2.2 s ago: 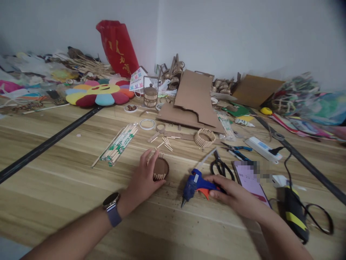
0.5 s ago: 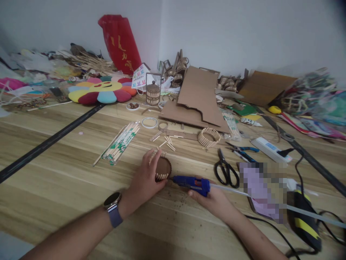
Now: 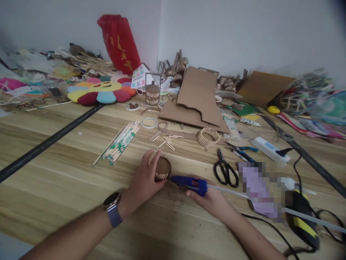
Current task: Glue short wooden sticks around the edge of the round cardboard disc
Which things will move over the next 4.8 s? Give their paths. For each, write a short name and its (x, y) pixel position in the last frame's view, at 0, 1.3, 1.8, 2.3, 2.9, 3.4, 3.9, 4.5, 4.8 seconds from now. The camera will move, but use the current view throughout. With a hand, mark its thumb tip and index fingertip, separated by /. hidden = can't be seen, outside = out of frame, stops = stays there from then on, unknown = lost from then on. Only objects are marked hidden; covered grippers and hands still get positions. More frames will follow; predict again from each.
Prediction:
blue hot glue gun: (192, 185) (200, 178) (197, 188) stops
short wooden stick: hidden hidden hidden hidden hidden (176, 155) (178, 154) (168, 178) (168, 178)
right hand: (184, 190)/(184, 186) (195, 183)/(197, 191) (197, 166)/(202, 173) (171, 145)/(167, 144) (177, 155)/(172, 153) (181, 155)/(176, 156) (181, 156)/(178, 157) (172, 179)/(168, 180) (171, 178)/(168, 180)

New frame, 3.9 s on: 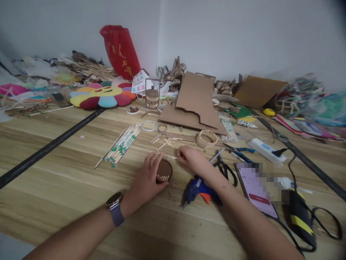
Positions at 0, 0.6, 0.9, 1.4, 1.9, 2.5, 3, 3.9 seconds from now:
blue hot glue gun: (196, 188) (196, 188) (196, 188) (196, 188) (196, 188) (196, 188) (197, 187) (194, 178)
short wooden stick: (178, 156) (168, 179) (168, 179) (167, 179) (167, 179) hidden hidden hidden
right hand: (180, 158)/(177, 159) (172, 180)/(168, 181) (171, 179)/(168, 181) (170, 179)/(168, 181) (170, 179)/(168, 181) (198, 175)/(198, 179) (209, 196)/(204, 192) (186, 186)/(183, 185)

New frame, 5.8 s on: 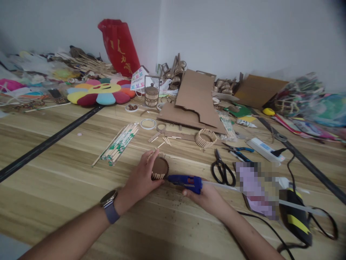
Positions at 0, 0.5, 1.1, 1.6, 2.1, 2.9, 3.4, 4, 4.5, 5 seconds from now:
blue hot glue gun: (188, 183) (188, 183) (197, 185) (193, 189) stops
short wooden stick: hidden hidden hidden hidden hidden (180, 156) (172, 166) (166, 177) stops
right hand: (180, 189)/(177, 183) (180, 190)/(177, 184) (195, 188)/(202, 199) (183, 161)/(180, 158) (179, 158)/(177, 155) (181, 156)/(179, 160) (176, 167)/(170, 169) (170, 177)/(159, 171) (168, 178)/(159, 174) (168, 177)/(161, 176)

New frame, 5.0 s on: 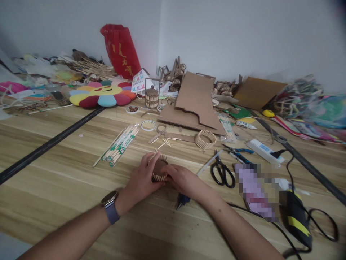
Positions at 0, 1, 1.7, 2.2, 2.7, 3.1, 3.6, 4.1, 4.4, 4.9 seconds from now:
blue hot glue gun: (184, 199) (184, 199) (193, 188) (194, 178) (193, 176) (191, 181) (188, 184) stops
right hand: (168, 178)/(161, 177) (167, 180)/(162, 179) (207, 198)/(209, 194) (203, 185)/(203, 182) (187, 184)/(187, 183) (184, 187)/(178, 182) (182, 189)/(180, 188) (180, 190)/(179, 187) stops

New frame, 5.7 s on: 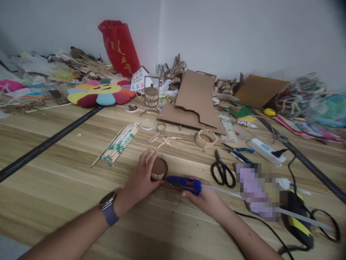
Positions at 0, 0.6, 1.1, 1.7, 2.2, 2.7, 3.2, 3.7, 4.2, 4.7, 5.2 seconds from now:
blue hot glue gun: (187, 184) (186, 184) (198, 183) (182, 195) stops
short wooden stick: hidden hidden hidden hidden hidden (175, 156) (171, 176) (165, 177) stops
right hand: (179, 191)/(180, 188) (178, 189)/(178, 185) (196, 185)/(202, 197) (175, 149)/(175, 149) (173, 148)/(171, 150) (175, 160)/(172, 156) (171, 177)/(171, 175) (168, 178)/(166, 178) stops

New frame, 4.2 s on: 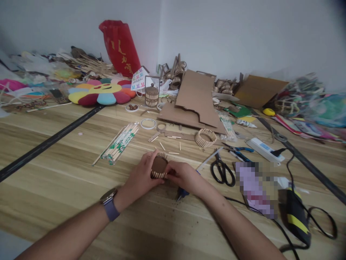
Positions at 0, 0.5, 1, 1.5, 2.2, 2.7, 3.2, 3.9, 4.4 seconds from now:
blue hot glue gun: (183, 192) (183, 192) (183, 192) (183, 192) (183, 192) (194, 182) (206, 164) (189, 179) (187, 180)
right hand: (167, 176)/(166, 177) (167, 176)/(166, 178) (167, 176)/(166, 177) (167, 176)/(166, 177) (206, 183)/(206, 185) (208, 189)/(204, 188) (197, 178)/(197, 178) (182, 186)/(181, 185) (180, 187)/(179, 184)

